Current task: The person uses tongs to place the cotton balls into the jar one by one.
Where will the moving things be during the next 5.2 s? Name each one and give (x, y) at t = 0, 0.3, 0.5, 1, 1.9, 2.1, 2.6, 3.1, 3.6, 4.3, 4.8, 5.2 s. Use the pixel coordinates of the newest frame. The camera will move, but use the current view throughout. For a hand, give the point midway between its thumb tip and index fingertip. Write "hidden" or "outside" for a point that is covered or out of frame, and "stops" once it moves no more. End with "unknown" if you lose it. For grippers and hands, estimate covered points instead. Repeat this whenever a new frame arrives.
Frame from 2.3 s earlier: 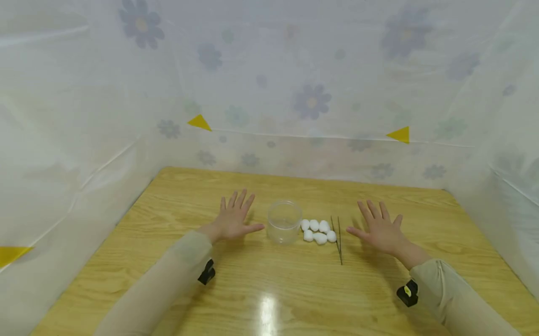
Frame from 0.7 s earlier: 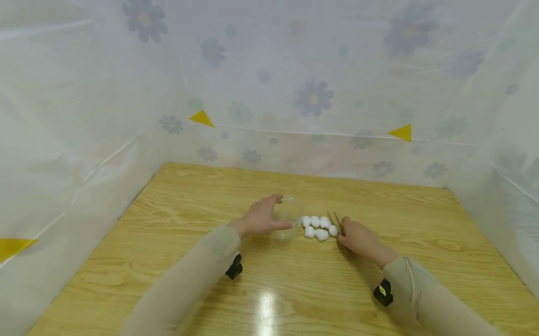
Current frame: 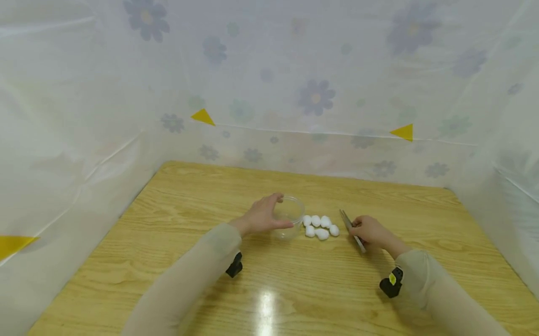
metal tweezers: (353, 231) (358, 228) (359, 223) (362, 216) (356, 231) (356, 232) (357, 231) (361, 226) (362, 221) (360, 216) (356, 212) (351, 207)
white cotton ball: (334, 231) (334, 231) (334, 231) (334, 231) (334, 231) (333, 231) (334, 230) (337, 225) (337, 220) (335, 214) (331, 210) (327, 205)
right hand: (353, 230) (358, 226) (361, 226) (360, 222) (359, 237) (360, 239) (363, 239) (366, 233) (366, 230) (365, 224) (361, 220) (357, 215)

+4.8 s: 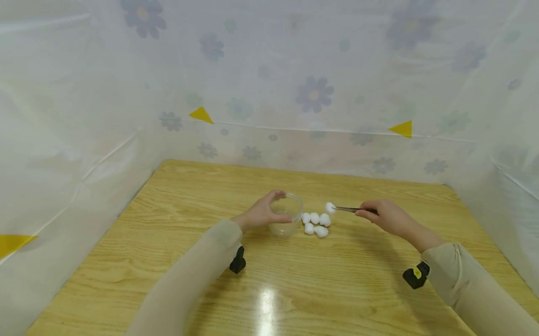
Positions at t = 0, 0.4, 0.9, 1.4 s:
metal tweezers: (355, 209) (350, 204) (342, 199) (327, 195)
white cotton ball: (330, 207) (325, 202) (318, 197) (304, 193)
right hand: (360, 217) (355, 213) (348, 207) (333, 203)

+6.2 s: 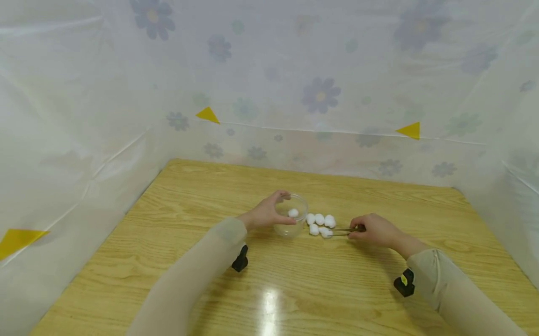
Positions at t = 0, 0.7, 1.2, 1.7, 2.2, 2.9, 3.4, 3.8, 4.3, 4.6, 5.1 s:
metal tweezers: (347, 231) (349, 228) (350, 224) (351, 222) (351, 219) (351, 215) (350, 211) (346, 207) (339, 202) (332, 200) (325, 200)
white cotton ball: (326, 232) (327, 228) (329, 224) (330, 220) (329, 216) (328, 212) (325, 207) (322, 203) (314, 198) (308, 197) (301, 197)
right hand: (351, 236) (355, 234) (356, 232) (357, 228) (357, 226) (356, 223) (354, 218) (351, 213) (343, 209) (337, 207) (328, 206)

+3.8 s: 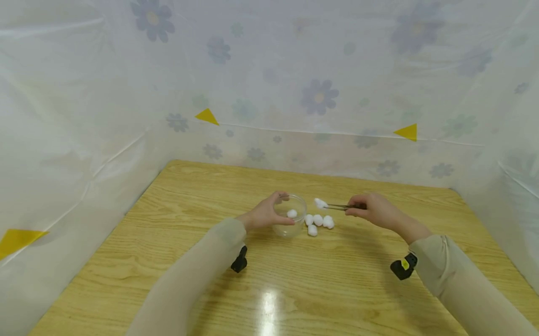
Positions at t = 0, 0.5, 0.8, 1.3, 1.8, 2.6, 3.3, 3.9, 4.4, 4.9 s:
metal tweezers: (344, 207) (337, 202) (331, 200) (323, 200) (317, 201) (313, 201) (327, 200) (337, 210) (340, 219) (336, 225)
white cotton ball: (320, 203) (312, 199) (306, 198) (299, 197) (292, 199) (287, 228) stops
right hand: (349, 214) (341, 209) (335, 207) (327, 207) (320, 208) (316, 208) (333, 206) (343, 215) (344, 223) (340, 230)

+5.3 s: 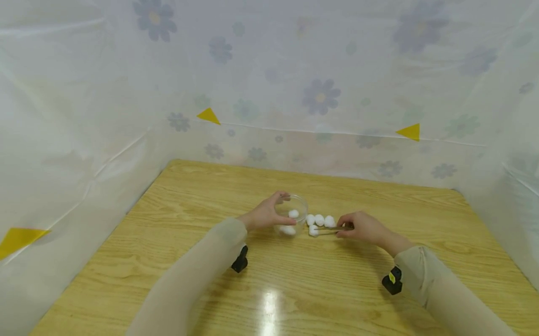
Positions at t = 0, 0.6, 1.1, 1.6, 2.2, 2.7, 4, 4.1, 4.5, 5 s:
metal tweezers: (334, 230) (334, 229) (338, 225) (341, 222) (344, 215) (344, 211) (330, 237) (331, 233) (338, 220) (339, 208)
white cotton ball: (313, 231) (314, 231) (316, 227) (319, 222) (320, 217) (316, 232) (309, 242) (311, 238) (317, 222) (316, 209)
right hand: (338, 234) (341, 235) (345, 233) (347, 229) (349, 223) (350, 218) (336, 243) (338, 239) (342, 227) (343, 216)

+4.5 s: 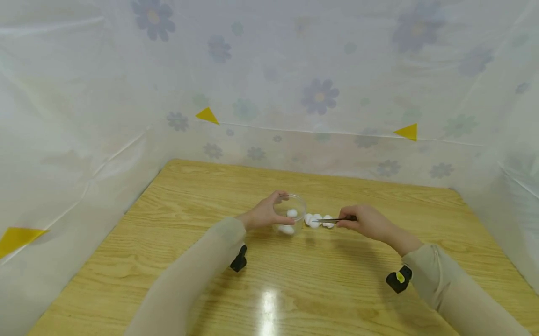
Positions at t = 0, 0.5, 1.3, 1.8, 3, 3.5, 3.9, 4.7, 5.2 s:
metal tweezers: (336, 219) (337, 208) (324, 202) (315, 203) (309, 202) (323, 201) (333, 202) (345, 212) (347, 219)
white cotton ball: (315, 221) (314, 209) (302, 202) (293, 203) (282, 216) stops
right hand: (340, 227) (341, 216) (329, 208) (319, 209) (314, 208) (326, 206) (336, 207) (347, 216) (351, 222)

